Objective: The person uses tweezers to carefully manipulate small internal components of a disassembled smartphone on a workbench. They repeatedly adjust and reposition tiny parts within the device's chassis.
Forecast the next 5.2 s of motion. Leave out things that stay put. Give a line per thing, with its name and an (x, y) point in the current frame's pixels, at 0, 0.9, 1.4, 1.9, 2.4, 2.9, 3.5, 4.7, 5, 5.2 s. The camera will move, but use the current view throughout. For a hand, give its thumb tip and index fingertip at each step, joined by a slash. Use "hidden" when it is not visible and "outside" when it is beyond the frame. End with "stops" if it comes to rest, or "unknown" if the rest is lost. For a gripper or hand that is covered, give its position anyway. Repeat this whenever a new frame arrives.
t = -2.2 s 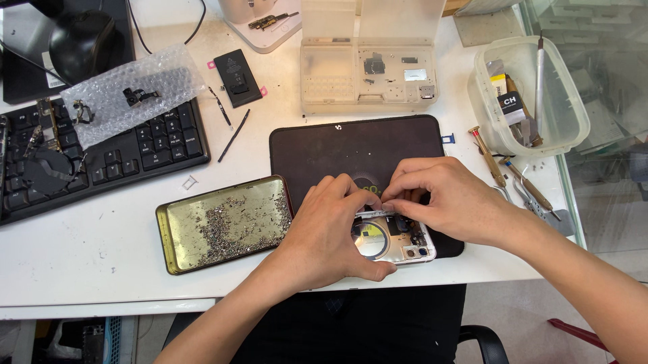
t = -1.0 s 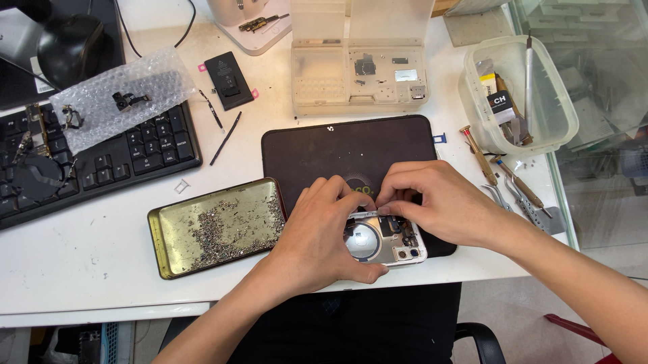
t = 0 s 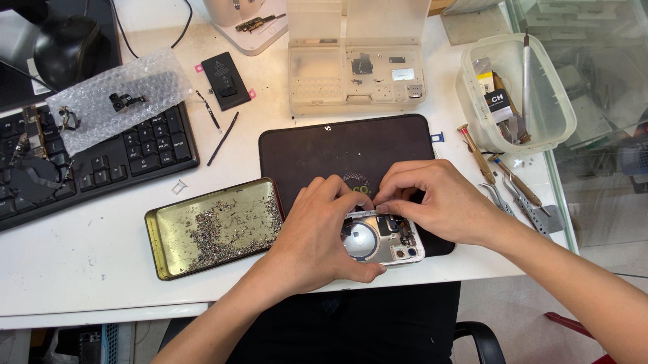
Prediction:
left hand: (376, 274)/(362, 211) (374, 275)/(362, 209) (375, 273)/(367, 206) (373, 270)/(367, 204) (376, 271)/(364, 205) (372, 272)/(362, 208) (371, 277)/(359, 210) (375, 273)/(378, 209) stops
right hand: (384, 209)/(381, 205) (382, 212)/(380, 206) (387, 208)/(380, 201) (385, 210)/(379, 198) (383, 214)/(379, 202) (387, 222)/(380, 211) (384, 220)/(380, 211) (513, 210)/(509, 194) (541, 212)/(542, 201) (539, 206)/(540, 198)

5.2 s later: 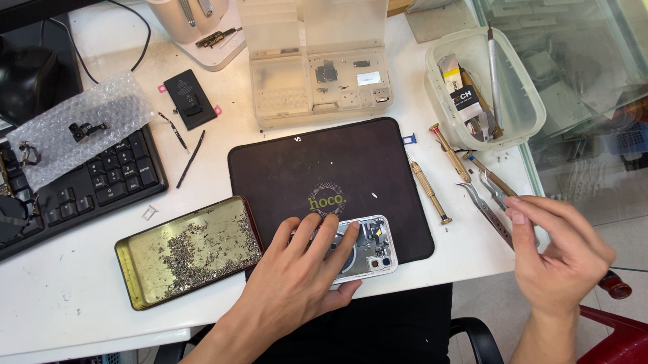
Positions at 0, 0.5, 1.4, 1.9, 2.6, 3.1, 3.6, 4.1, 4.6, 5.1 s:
curved-tip steel tweezers: (488, 214) (491, 212) (423, 180) (386, 188) (387, 196) (382, 215) (400, 197) (370, 247) stops
left hand: (359, 282)/(350, 226) (355, 282)/(349, 226) (360, 282)/(334, 214) (361, 280)/(332, 210) (362, 280)/(332, 211) (360, 279)/(331, 208) (356, 278)/(333, 211) (356, 283)/(334, 215) unknown
right hand: (515, 208)/(515, 200) (472, 209)/(474, 191) (409, 203)/(411, 182) (373, 202)/(373, 200) (372, 211)/(372, 204) (365, 225)/(368, 211) (379, 213)/(380, 195) (363, 256)/(366, 238) stops

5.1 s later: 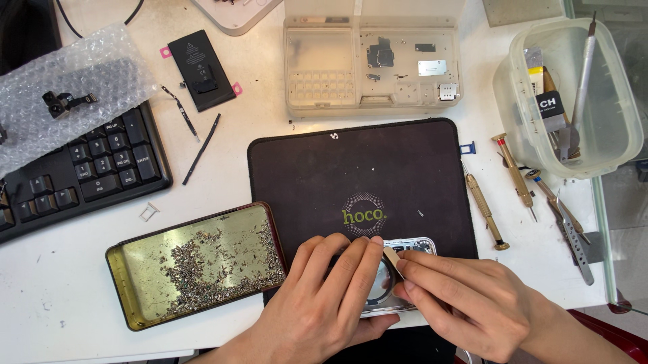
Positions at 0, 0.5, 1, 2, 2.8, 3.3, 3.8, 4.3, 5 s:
curved-tip steel tweezers: (420, 293) (420, 293) (422, 296) (436, 237) (429, 238) (430, 241) (428, 241) (415, 246) (438, 272)
tiny silver side button: hidden hidden hidden (381, 245) (381, 245) (381, 245) (381, 245) (382, 247) (399, 276)
left hand: (392, 320)/(372, 244) (391, 321)/(372, 246) (391, 319)/(373, 246) (383, 331)/(361, 254) (384, 331)/(361, 255) (387, 333)/(361, 249) (379, 331)/(359, 258) (379, 339)/(358, 263) (409, 318)/(397, 283)
right hand: (398, 294)/(413, 282) (399, 291)/(414, 280) (405, 295)/(418, 285) (446, 261)/(416, 228) (437, 260)/(414, 232) (441, 264)/(416, 234) (424, 256)/(413, 229) (398, 259)/(390, 241) (434, 291)/(428, 273)

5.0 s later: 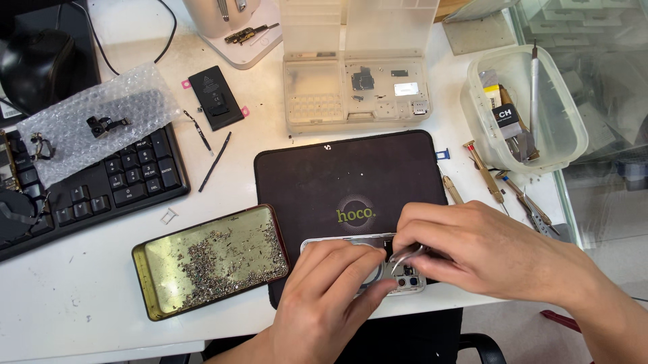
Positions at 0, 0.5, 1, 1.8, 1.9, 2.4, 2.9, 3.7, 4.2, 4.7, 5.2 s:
curved-tip steel tweezers: (415, 252) (457, 301) (455, 303) (452, 296) (472, 291) (430, 212) (423, 234) (420, 238) (418, 239) (420, 239) (423, 235)
tiny silver side button: (384, 258) (396, 276) (397, 271) (403, 283) (420, 277) (385, 224) (387, 242) hidden hidden hidden hidden
left hand: (392, 288)/(378, 255) (380, 279)/(386, 278) (388, 279)/(398, 275) (392, 299)/(395, 282) (397, 309)/(386, 265) (365, 304)/(355, 235) (364, 304)/(360, 245) (363, 304)/(360, 244) (363, 306)/(363, 246) (364, 304)/(361, 240) (364, 307)/(375, 235)
right hand: (413, 269)/(407, 253) (406, 279)/(414, 262) (402, 280)/(409, 261) (413, 277)/(417, 267) (428, 271)/(432, 259) (398, 228)/(392, 221) (405, 248)/(394, 238) (409, 249)/(392, 237) (417, 253)/(392, 241) (411, 250)/(391, 238) (413, 247)/(390, 232)

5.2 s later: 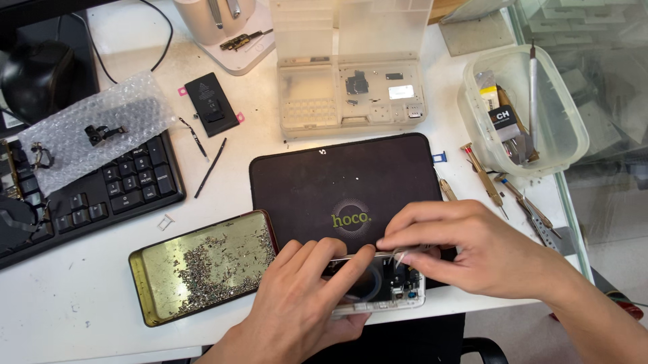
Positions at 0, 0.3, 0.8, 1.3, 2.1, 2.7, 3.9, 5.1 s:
white smartphone chassis: (360, 283) (350, 300) (346, 301) (344, 302) (353, 304) (357, 301) (356, 297) (352, 300)
curved-tip steel tweezers: (417, 250) (511, 210) (451, 219) (439, 212) stops
tiny silver side button: (406, 218) (406, 218) (406, 218) (400, 214) (390, 250) hidden hidden hidden
left hand: (360, 321)/(369, 249) (353, 343)/(352, 262) (355, 341)/(344, 263) (350, 336)/(348, 263) (359, 349)/(353, 273) (363, 334)/(351, 296) (365, 333)/(350, 289) (363, 340)/(350, 292)
right hand: (409, 260)/(385, 245) (488, 218)/(477, 190) (438, 217)/(449, 199) (407, 221)/(410, 209) (399, 256)/(402, 247) (376, 274)/(373, 261) (368, 266)/(368, 257) (373, 278)/(371, 269)

